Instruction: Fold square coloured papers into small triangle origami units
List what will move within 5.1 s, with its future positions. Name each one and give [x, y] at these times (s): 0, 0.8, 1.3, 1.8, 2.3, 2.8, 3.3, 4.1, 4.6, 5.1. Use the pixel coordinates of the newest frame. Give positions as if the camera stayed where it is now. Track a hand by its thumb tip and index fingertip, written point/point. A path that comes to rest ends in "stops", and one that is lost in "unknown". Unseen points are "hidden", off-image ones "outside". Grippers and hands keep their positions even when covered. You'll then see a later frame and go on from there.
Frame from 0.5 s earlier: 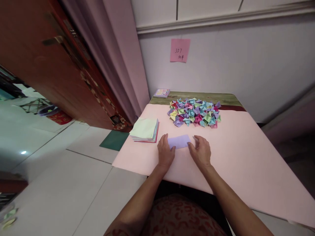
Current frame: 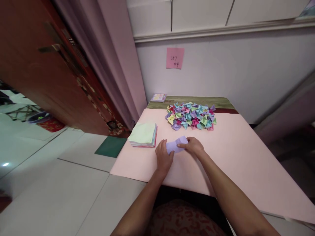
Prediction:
purple origami paper: [177, 144] [180, 146] [192, 136] [179, 129] [182, 130] [184, 132] [186, 135] [191, 134] [193, 134] [193, 135]
left hand: [171, 152]/[168, 141] [173, 150]/[170, 140] [198, 143]/[197, 146] [184, 131]/[182, 129] [182, 131]/[183, 132] [189, 135]/[188, 135] [180, 130]/[181, 133] [190, 135]/[188, 136] [191, 136]/[190, 138] [190, 138]/[190, 138]
right hand: [179, 145]/[185, 144] [187, 141]/[191, 134] [199, 135]/[200, 131] [194, 135]/[196, 127] [190, 138]/[189, 136] [191, 137]/[194, 133] [191, 137]/[190, 140] [193, 137]/[196, 131] [193, 137]/[195, 133] [191, 138]/[195, 134]

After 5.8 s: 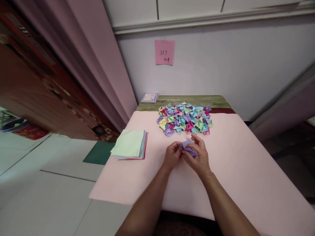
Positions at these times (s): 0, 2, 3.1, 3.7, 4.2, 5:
purple origami paper: [188, 147] [185, 144] [186, 144] [183, 144] [183, 143] [184, 149]

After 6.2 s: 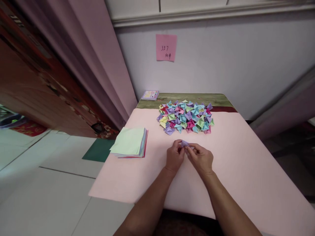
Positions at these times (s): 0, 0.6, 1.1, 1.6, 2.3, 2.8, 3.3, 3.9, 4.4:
left hand: [184, 148]/[183, 142] [187, 148]/[187, 149] [185, 148]/[185, 150] [183, 143]/[181, 145] [185, 145]/[183, 146] [185, 145]/[185, 147] [183, 144]/[183, 146] [185, 145]/[185, 149] [184, 146]/[183, 145]
right hand: [187, 147]/[188, 146] [192, 145]/[193, 153] [194, 145]/[197, 153] [189, 146]/[186, 144] [190, 146]/[191, 140] [190, 145]/[193, 144] [190, 149]/[193, 140] [191, 144]/[188, 143] [188, 147]/[189, 146]

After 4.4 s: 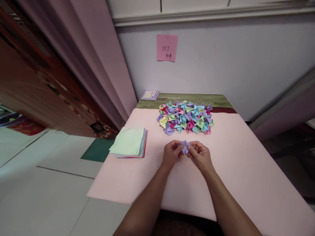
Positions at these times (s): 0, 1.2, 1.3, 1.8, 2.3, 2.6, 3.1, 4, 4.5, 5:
purple origami paper: [185, 147] [185, 148] [185, 148] [184, 143] [187, 145] [188, 147] [185, 145] [185, 147] [185, 156] [186, 157]
left hand: [184, 146]/[183, 145] [183, 145]/[183, 148] [183, 145]/[182, 148] [186, 147]/[182, 144] [188, 149]/[188, 145] [187, 147]/[185, 148] [183, 146]/[184, 146] [183, 148]/[184, 150] [176, 143]/[175, 138] [188, 153]/[185, 151]

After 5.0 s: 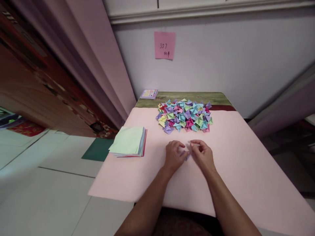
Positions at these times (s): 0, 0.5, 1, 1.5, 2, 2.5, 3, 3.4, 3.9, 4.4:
purple origami paper: [185, 155] [185, 152] [185, 153] [186, 153] [186, 155] [185, 154] [164, 117] hidden hidden hidden
left hand: [186, 151]/[184, 149] [179, 154]/[183, 152] [182, 152]/[182, 155] [183, 156]/[184, 155] [184, 157]/[185, 156] [183, 156]/[184, 156] [168, 124]/[169, 123] [142, 126]/[143, 124] [142, 148]/[133, 139] [134, 152]/[131, 144]

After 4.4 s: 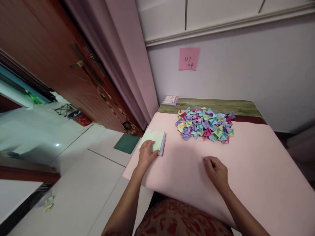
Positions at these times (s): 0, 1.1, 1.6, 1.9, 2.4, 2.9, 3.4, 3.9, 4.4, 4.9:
light green origami paper: [152, 139] [200, 160] [200, 156] [199, 156] [199, 156] [199, 158] [198, 156] [206, 152] [202, 151] [202, 150]
left hand: [156, 150]/[155, 143] [185, 165]/[189, 164] [198, 167]/[200, 164] [197, 167]/[200, 165] [197, 168]/[199, 168] [196, 166]/[198, 165] [196, 165]/[199, 166] [205, 175]/[203, 174] [203, 152]/[201, 150] unknown
right hand: [206, 160]/[205, 161] [212, 168]/[208, 159] [206, 160]/[210, 154] [203, 160]/[210, 156] [202, 160]/[207, 158] [204, 161]/[207, 159] [202, 160]/[203, 164] [208, 158]/[211, 158] [211, 156]/[208, 155] [215, 161]/[222, 147]

